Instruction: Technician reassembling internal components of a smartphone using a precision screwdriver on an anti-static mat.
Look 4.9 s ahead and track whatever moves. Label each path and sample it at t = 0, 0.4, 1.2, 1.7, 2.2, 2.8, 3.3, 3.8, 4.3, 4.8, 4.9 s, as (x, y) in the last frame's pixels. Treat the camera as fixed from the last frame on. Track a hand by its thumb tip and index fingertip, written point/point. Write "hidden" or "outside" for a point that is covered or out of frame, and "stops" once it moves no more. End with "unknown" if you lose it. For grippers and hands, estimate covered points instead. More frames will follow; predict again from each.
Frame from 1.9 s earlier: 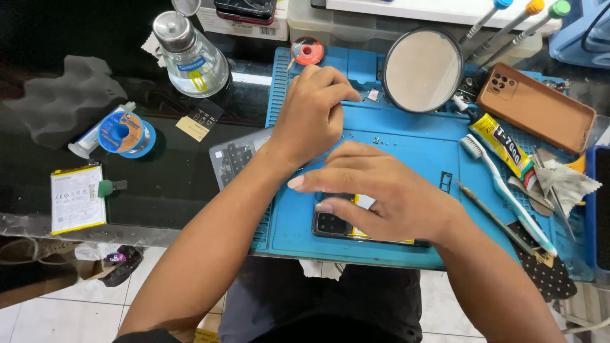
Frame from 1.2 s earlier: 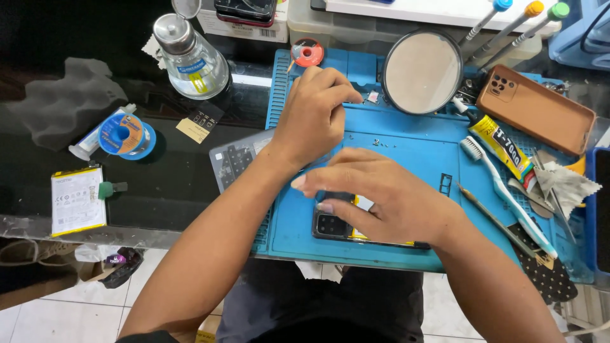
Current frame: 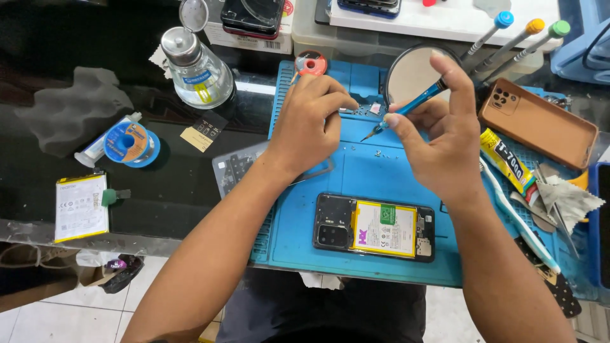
blue precision screwdriver: (410, 107) (394, 115) (422, 107) (416, 207) (406, 213) (394, 218) (368, 211) stops
left hand: (332, 108)/(354, 109) (328, 108)/(352, 108) (367, 150)/(365, 145) (362, 127)/(357, 126) (360, 126)/(356, 126) (360, 126)/(357, 124) (360, 123)/(358, 123) (363, 125)/(358, 125) stops
right hand: (387, 119)/(431, 60) (375, 129)/(407, 73) (401, 114)/(458, 60) (402, 210)/(453, 180) (392, 216)/(435, 190) (380, 225)/(419, 198) (356, 228)/(363, 186) (346, 221)/(373, 189) (356, 229)/(365, 189) (358, 227)/(364, 190) (346, 225)/(369, 186)

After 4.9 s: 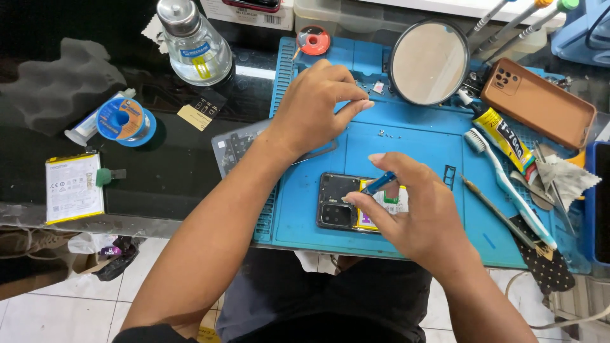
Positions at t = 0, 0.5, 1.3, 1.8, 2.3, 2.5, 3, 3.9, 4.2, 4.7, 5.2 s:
blue precision screwdriver: (377, 184) (373, 186) (478, 111) (455, 96) (452, 97) (450, 97) (452, 96) (348, 190) (342, 194) (327, 201) (329, 205)
left hand: (370, 104)/(365, 103) (371, 105)/(366, 104) (377, 111)/(378, 107) (382, 120)/(382, 113) (382, 123)/(384, 115) (383, 123)/(382, 116) (380, 131)/(384, 109) (347, 91)/(372, 85) stops
right hand: (352, 202)/(377, 161) (353, 205)/(365, 163) (434, 109)/(555, 60) (419, 95)/(513, 57) (414, 97)/(505, 59) (413, 98)/(502, 60) (414, 98)/(505, 60) (327, 213)/(353, 153) (326, 220)/(345, 162) (307, 217)/(315, 174) (304, 221)/(320, 185)

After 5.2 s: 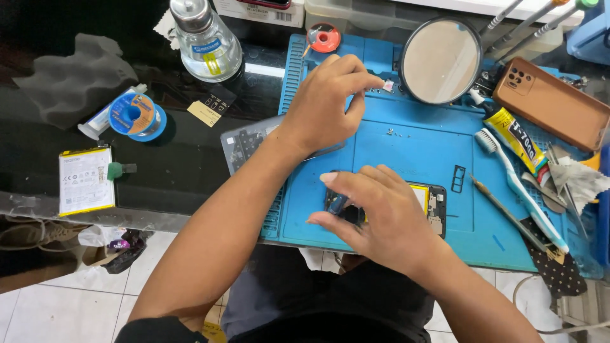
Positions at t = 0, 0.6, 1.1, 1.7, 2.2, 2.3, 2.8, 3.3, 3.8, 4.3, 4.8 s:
blue precision screwdriver: (337, 204) (337, 201) (336, 198) (335, 202) (338, 202) (335, 205) (471, 83) (409, 94) (445, 94) (449, 92) (456, 91)
left hand: (357, 91)/(383, 86) (357, 92)/(383, 87) (356, 91)/(383, 86) (358, 92)/(383, 87) (359, 91)/(384, 86) (358, 91)/(384, 86) (359, 103)/(383, 99) (350, 89)/(373, 82) (387, 127)/(406, 104) (395, 119)/(385, 117) (397, 123)/(382, 120)
right hand: (312, 220)/(329, 183) (334, 220)/(324, 182) (329, 217)/(325, 175) (321, 223)/(324, 181) (320, 222)/(326, 181) (326, 221)/(321, 181) (437, 90)/(527, 34) (380, 109)/(437, 57) (432, 89)/(473, 64) (436, 87)/(493, 58) (433, 89)/(500, 55)

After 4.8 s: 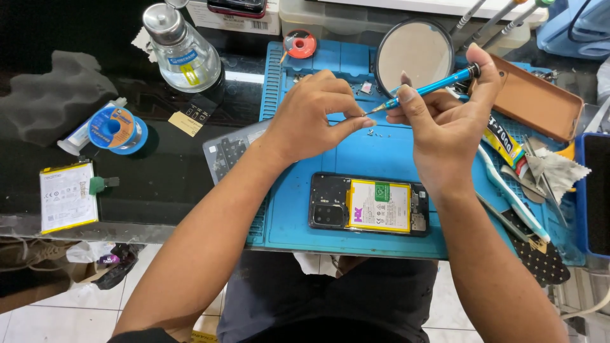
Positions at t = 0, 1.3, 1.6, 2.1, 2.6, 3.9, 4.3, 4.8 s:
blue precision screwdriver: (425, 91) (386, 202) (379, 206) (371, 215) (360, 214) (369, 207) (368, 210) (359, 213)
left hand: (372, 124)/(358, 122) (351, 103)/(358, 100) stops
right hand: (403, 89)/(462, 54) (364, 214)/(409, 182) (359, 217)/(397, 183) (354, 228)/(383, 194) (345, 223)/(363, 192) (344, 225)/(374, 181) (346, 228)/(377, 187) (341, 230)/(358, 198)

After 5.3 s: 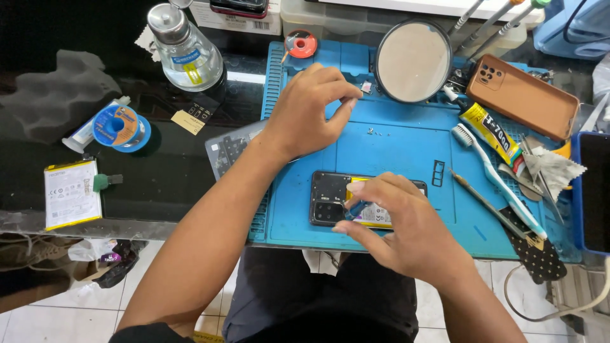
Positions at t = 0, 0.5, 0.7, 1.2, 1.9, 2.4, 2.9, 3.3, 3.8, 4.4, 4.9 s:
blue precision screwdriver: (356, 208) (356, 211) (382, 192) (459, 91) (445, 99) (433, 119) (381, 188) (378, 190) (378, 191) (340, 217) (340, 208)
left hand: (351, 100)/(359, 101) (351, 100)/(358, 99) (351, 103)/(360, 102) (337, 121)/(365, 124) (329, 109)/(352, 115) (327, 102)/(352, 106) stops
right hand: (338, 227)/(352, 196) (342, 226)/(352, 190) (363, 212)/(396, 165) (427, 100)/(498, 52) (416, 110)/(478, 57) (409, 129)/(462, 73) (352, 210)/(405, 147) (350, 211)/(400, 150) (351, 216)/(398, 154) (334, 234)/(331, 200) (329, 221)/(333, 185)

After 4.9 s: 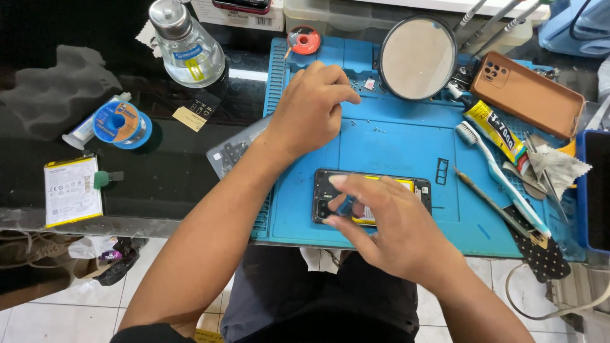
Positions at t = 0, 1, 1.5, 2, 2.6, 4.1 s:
blue precision screwdriver: (344, 206) (351, 202) (347, 204) (345, 210) (345, 210) (421, 92)
left hand: (331, 100)/(357, 103) (332, 101)/(357, 104) (330, 100)/(356, 102) (330, 99)/(356, 103) (330, 100)/(356, 103) (335, 109)/(351, 121)
right hand: (332, 219)/(337, 183) (333, 222)/(351, 182) (329, 222)/(343, 182) (329, 225)/(337, 185) (340, 221)/(335, 190) (396, 103)/(452, 53)

